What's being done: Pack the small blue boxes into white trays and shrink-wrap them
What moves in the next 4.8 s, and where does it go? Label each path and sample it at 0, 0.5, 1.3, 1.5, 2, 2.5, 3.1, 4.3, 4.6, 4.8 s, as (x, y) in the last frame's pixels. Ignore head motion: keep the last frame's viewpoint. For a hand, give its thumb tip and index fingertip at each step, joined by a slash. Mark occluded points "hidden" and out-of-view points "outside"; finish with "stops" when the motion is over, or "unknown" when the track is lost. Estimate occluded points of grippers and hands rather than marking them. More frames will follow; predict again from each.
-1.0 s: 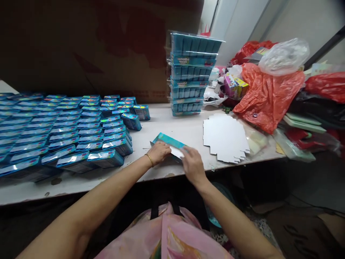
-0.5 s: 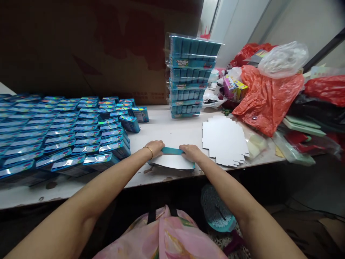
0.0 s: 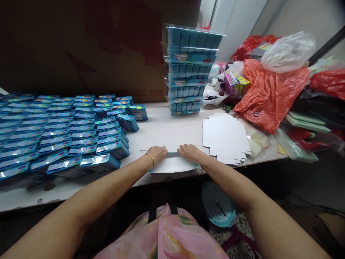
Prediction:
blue and white cardboard tray: (173, 162) (170, 161) (171, 163) (164, 168) (149, 161) (121, 153) (118, 154) (105, 164) stops
pair of small blue boxes: (132, 119) (132, 119) (132, 119) (132, 119) (132, 119) (129, 122) (122, 124) (139, 138) stops
left hand: (163, 153)/(164, 153) (165, 169)/(163, 167) (168, 168)/(163, 170) (172, 175)/(165, 179) (148, 160)/(147, 151) (135, 163)/(133, 153) (135, 163)/(135, 154) (122, 172)/(118, 164) (102, 180)/(83, 173) (106, 181)/(94, 171)
right hand: (184, 151)/(181, 152) (189, 170)/(183, 160) (182, 167)/(184, 164) (180, 161)/(180, 162) (163, 151)/(167, 142) (136, 113)/(132, 107) (118, 127)/(118, 114) (106, 163)/(109, 137) (97, 172)/(102, 149) (87, 174)/(93, 148)

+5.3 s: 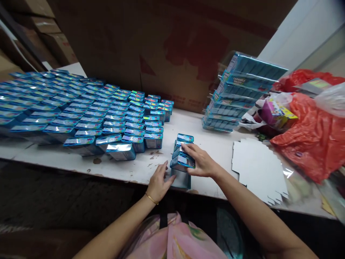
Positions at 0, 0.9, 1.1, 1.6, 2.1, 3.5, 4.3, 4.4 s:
blue and white cardboard tray: (182, 177) (179, 172) (178, 171) (182, 174) (183, 169) (190, 172) (187, 170) (186, 171)
pair of small blue boxes: (154, 137) (151, 138) (151, 135) (182, 175) (181, 170) (188, 181) stops
left hand: (172, 176)/(169, 162) (171, 177)/(171, 166) (171, 177)/(171, 166) (172, 185)/(173, 172) (170, 182)/(173, 170) (193, 151)/(189, 151) stops
right hand: (189, 168)/(182, 144) (151, 147)/(153, 129) (151, 145)/(148, 126) (186, 189)/(187, 157) (186, 184)/(183, 160) unknown

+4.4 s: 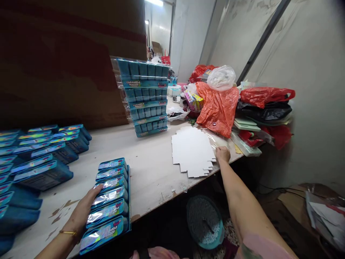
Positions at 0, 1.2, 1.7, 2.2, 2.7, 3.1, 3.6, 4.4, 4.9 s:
blue and white cardboard tray: (116, 209) (112, 219) stops
clear shrink-wrap sleeve: (217, 144) (77, 206) (43, 225) (30, 232) (36, 220) (49, 132) (93, 133) (99, 155) (98, 153)
left hand: (105, 184)/(108, 186) (96, 197)/(103, 185) (92, 199)/(97, 202) (75, 228)/(72, 209) (49, 222)/(57, 206) (8, 154)/outside (93, 157)/(91, 155) (96, 187)/(95, 176) (98, 178)/(100, 180)
right hand: (218, 147)/(218, 149) (111, 194)/(125, 198) (113, 210)/(107, 200) (75, 216)/(88, 217) (126, 172)/(123, 172) (127, 137)/(128, 127) (129, 145)/(130, 146) (131, 171)/(131, 167) (131, 170)/(130, 171)

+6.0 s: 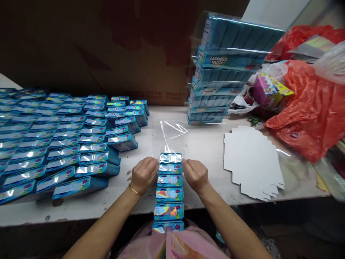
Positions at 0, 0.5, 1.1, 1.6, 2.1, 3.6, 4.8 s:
blue and white cardboard tray: (170, 198) (170, 198) (170, 198) (170, 181) (170, 177) (166, 183) (162, 188)
pair of small blue boxes: (170, 163) (170, 163) (170, 163) (173, 152) (172, 148) (187, 171) (186, 176)
pair of small blue boxes: (170, 186) (170, 186) (170, 186) (172, 171) (171, 165) (167, 175) (164, 179)
pair of small blue boxes: (169, 219) (169, 219) (169, 219) (170, 196) (169, 188) (143, 179) (140, 182)
clear shrink-wrap sleeve: (170, 139) (171, 145) (169, 190) (172, 178) (170, 173) (165, 176) (161, 180)
left hand: (156, 166)/(158, 164) (156, 166)/(155, 170) (148, 235)/(147, 236) (150, 207)/(150, 212) (153, 198)/(153, 198) (131, 178)/(133, 172) (119, 175)/(127, 176)
right hand: (185, 166)/(183, 163) (184, 167)/(185, 171) (188, 230)/(193, 234) (191, 204)/(191, 210) (168, 212)/(160, 207) (195, 168)/(192, 166) (200, 167)/(196, 168)

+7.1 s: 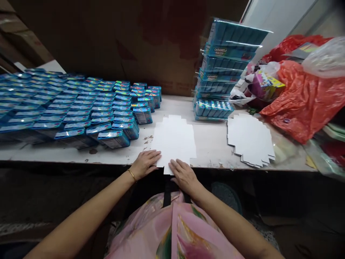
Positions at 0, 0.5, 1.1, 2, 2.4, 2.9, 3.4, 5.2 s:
blue and white cardboard tray: (174, 142) (175, 142) (180, 144) (177, 137) (177, 135) (171, 136) (170, 139) (174, 167)
left hand: (158, 168)/(162, 157) (162, 156)/(166, 157) (172, 159)/(169, 162) (179, 158)/(176, 161) (177, 156)/(175, 159) (180, 159)/(176, 162) (178, 165)/(178, 164) (171, 143)/(174, 143)
right hand: (172, 176)/(169, 165) (179, 172)/(171, 167) (192, 162)/(189, 161) (187, 162)/(180, 157) (187, 155)/(180, 150) (186, 156)/(180, 157) (190, 152)/(185, 150) (180, 140)/(178, 138)

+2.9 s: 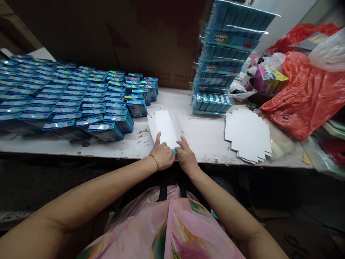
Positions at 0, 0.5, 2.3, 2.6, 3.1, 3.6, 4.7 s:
blue and white cardboard tray: (165, 130) (165, 134) (168, 160) (168, 160) (167, 161) (168, 163) (169, 132)
left hand: (173, 154)/(170, 156) (171, 159)/(172, 158) (166, 137)/(169, 137) (165, 134)/(164, 131) (165, 136)/(162, 135) (163, 139)/(164, 135) (163, 143)/(165, 140)
right hand: (179, 151)/(174, 152) (183, 147)/(178, 144) (175, 135)/(172, 133) (174, 136)/(174, 128) (171, 135)/(174, 134) (171, 140)/(171, 137) (177, 144)/(179, 138)

